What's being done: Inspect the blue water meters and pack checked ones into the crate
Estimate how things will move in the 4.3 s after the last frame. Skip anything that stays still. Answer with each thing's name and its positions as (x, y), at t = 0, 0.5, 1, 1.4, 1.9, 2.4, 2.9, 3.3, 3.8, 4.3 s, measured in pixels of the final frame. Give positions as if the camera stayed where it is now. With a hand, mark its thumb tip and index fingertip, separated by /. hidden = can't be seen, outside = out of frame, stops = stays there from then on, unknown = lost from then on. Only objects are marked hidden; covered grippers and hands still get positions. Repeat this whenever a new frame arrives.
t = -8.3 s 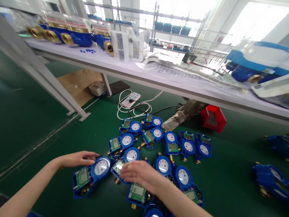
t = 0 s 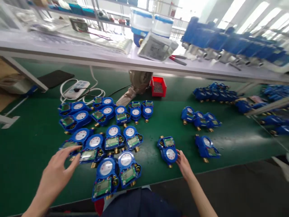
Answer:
blue water meter: (168, 150) (169, 151) (172, 159) stops
left hand: (80, 155)/(83, 144) (171, 155)/(165, 149) (172, 162)/(164, 154) stops
right hand: (180, 151)/(176, 150) (178, 145)/(172, 144) (185, 150)/(180, 145) (180, 149)/(177, 147) (179, 148)/(176, 147) (180, 149)/(177, 147) (180, 149)/(177, 147) (180, 148)/(177, 147) (180, 152)/(177, 149) (180, 149)/(177, 148)

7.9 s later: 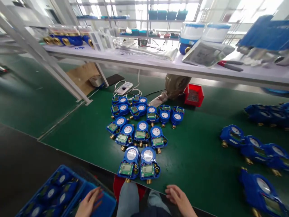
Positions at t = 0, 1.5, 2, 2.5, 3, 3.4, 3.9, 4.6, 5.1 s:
blue water meter: (129, 163) (92, 132) (100, 123) stops
blue water meter: (148, 164) hidden hidden hidden (108, 166) (91, 143) (94, 139) (98, 140) (98, 140)
left hand: (101, 183)/(104, 183) (95, 122)/(99, 123) (104, 115)/(109, 117) unknown

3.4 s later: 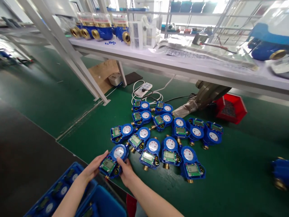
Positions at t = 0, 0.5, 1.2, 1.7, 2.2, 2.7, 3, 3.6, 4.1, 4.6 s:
blue water meter: (113, 160) (116, 157) (121, 159) (121, 159) hidden hidden hidden hidden hidden hidden
blue water meter: (281, 172) (281, 172) (281, 172) (281, 172) (281, 172) (288, 176) (273, 173) (236, 189) (241, 189) (257, 192)
left hand: (110, 152)/(114, 154) (109, 148)/(112, 149) (157, 208)/(154, 205) outside/(190, 216) (241, 215)/(229, 213) outside outside/(281, 168) (254, 184)/(235, 176) (254, 186)/(246, 185) (278, 202)/(281, 199)
right hand: (119, 159)/(121, 155) (125, 167)/(124, 168) outside outside outside outside outside outside outside outside

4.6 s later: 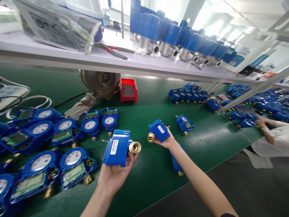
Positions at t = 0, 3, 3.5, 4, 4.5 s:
blue water meter: (158, 131) (128, 126) stops
blue water meter: (185, 124) (174, 117) (156, 129) (145, 137) (146, 137)
right hand: (166, 126)/(154, 129) (177, 114)/(171, 115) (158, 121)/(152, 124) (147, 129)/(143, 132) (156, 137)/(153, 138)

